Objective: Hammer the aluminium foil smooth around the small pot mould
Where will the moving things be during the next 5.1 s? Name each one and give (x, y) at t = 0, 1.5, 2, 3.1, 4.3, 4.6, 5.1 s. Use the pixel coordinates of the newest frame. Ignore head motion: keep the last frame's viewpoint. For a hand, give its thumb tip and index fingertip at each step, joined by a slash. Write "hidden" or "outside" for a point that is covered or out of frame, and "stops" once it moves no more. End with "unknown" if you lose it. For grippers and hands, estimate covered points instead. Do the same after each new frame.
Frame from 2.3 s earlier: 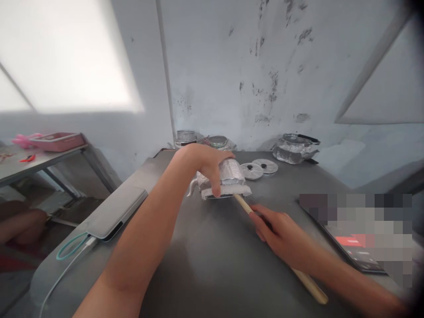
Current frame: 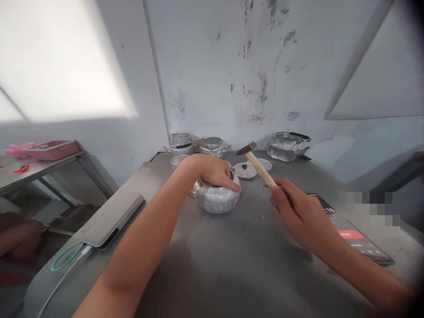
wooden-handled hammer: (273, 185) (268, 188) (267, 190) (266, 191) (270, 188) stops
left hand: (240, 193)/(217, 187) (218, 200)/(208, 183) (223, 199)/(210, 183) (228, 192)/(212, 187) (215, 166)/(221, 160) (221, 171)/(223, 165) (237, 162)/(225, 169)
right hand: (272, 189)/(264, 189) (267, 192)/(263, 194) (266, 193)/(261, 195) (265, 194)/(261, 195) (268, 190)/(266, 197) stops

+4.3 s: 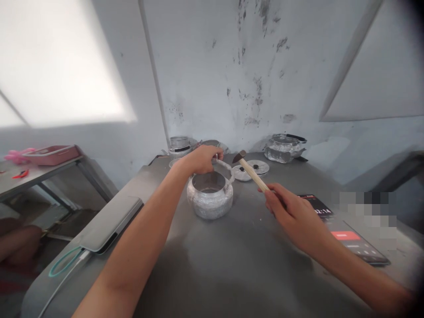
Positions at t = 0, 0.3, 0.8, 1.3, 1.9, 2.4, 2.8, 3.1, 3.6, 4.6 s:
small dented aluminium kettle: (211, 195) (211, 196) (211, 196) (211, 197) (212, 192) (213, 192) (208, 200) (201, 204) (202, 202) (218, 173)
wooden-handled hammer: (266, 190) (266, 189) (265, 190) (264, 191) (263, 192) (263, 193) (260, 194) (260, 195) (259, 195) (265, 191)
left hand: (212, 169)/(218, 163) (218, 174)/(220, 168) (233, 166)/(222, 172) (212, 180)/(213, 181) (210, 182)/(202, 181) (199, 185)/(185, 187) (198, 173)/(197, 173) (195, 181)/(193, 179) (199, 175)/(197, 171) (203, 168)/(203, 164)
right hand: (264, 192)/(262, 199) (264, 192)/(264, 200) (263, 193)/(263, 200) (263, 194)/(263, 201) (262, 193)/(261, 201) (262, 194)/(261, 202) (261, 198)/(257, 203) (261, 198)/(255, 201) (260, 199)/(255, 201) (265, 196)/(261, 201)

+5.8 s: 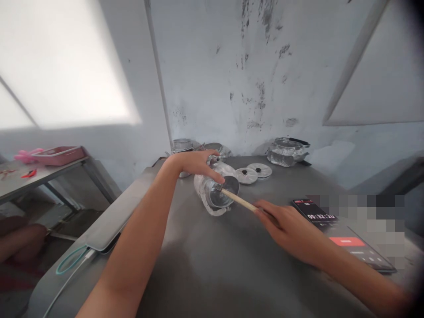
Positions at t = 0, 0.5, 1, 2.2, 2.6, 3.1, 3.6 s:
small dented aluminium kettle: (217, 186) (244, 173) (248, 178) (249, 180) (250, 178) (268, 179) (276, 178)
wooden-handled hammer: (254, 208) (290, 190) (309, 182) (303, 221) (300, 212) (305, 221) (303, 228)
left hand: (221, 180)/(219, 154) (233, 145)/(236, 154) (215, 175)/(224, 174) (237, 152)/(216, 180) (236, 159)/(211, 183) (245, 156)/(222, 187) (250, 164)/(226, 185)
right hand: (255, 212)/(262, 223) (266, 197)/(280, 175) (278, 190)/(282, 194) (282, 182)/(285, 201) (282, 183)/(291, 202) (289, 180)/(302, 205) (284, 189)/(300, 206)

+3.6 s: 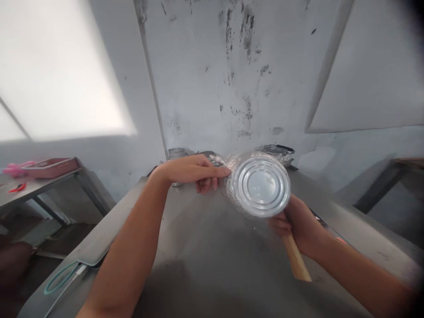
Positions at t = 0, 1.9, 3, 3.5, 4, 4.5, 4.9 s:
small dented aluminium kettle: (258, 184) (237, 184) (215, 192) (211, 194) (210, 195) (206, 203) (204, 203)
wooden-handled hammer: (286, 230) (286, 199) (268, 204) (253, 218) (245, 223) (237, 228) (232, 220)
left hand: (232, 173)/(214, 193) (217, 160)/(222, 175) (207, 196)/(217, 166) (206, 199)/(216, 167) (224, 189)/(217, 168) (229, 182)/(217, 175) (222, 185)/(215, 182)
right hand: (269, 194)/(283, 209) (263, 196)/(268, 191) (255, 210)/(250, 210) (257, 224)/(259, 230) (246, 227)/(239, 217) (243, 238)/(231, 224) (241, 227)/(230, 216)

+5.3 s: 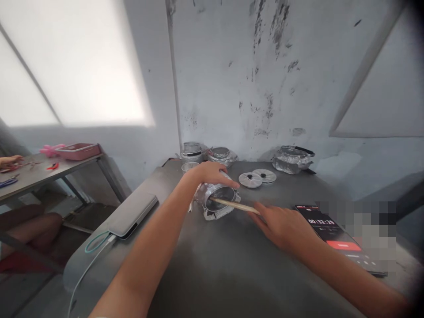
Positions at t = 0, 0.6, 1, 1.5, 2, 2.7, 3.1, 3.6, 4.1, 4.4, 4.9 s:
left hand: (239, 186)/(228, 175) (236, 173)/(228, 175) (241, 177)/(232, 176) (228, 187)/(228, 182) (231, 188)/(229, 188) stops
right hand: (252, 213)/(260, 217) (249, 211)/(262, 213) (262, 208)/(247, 196) (264, 212)/(239, 204) (261, 216)/(237, 206) (264, 214)/(238, 202) (263, 215)/(240, 205) (272, 218)/(244, 210) (282, 218)/(250, 207) (279, 220)/(248, 209) (282, 217)/(251, 204)

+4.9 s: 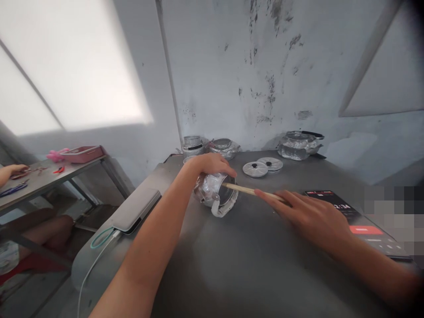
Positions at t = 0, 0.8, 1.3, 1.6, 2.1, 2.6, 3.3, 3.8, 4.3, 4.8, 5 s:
right hand: (292, 204)/(258, 192) (289, 208)/(257, 194) (285, 208)/(256, 193) (286, 209)/(255, 195) (287, 207)/(257, 193) (282, 206)/(259, 192) (281, 205)/(260, 194) (282, 205)/(261, 194) (282, 204)/(263, 193) stops

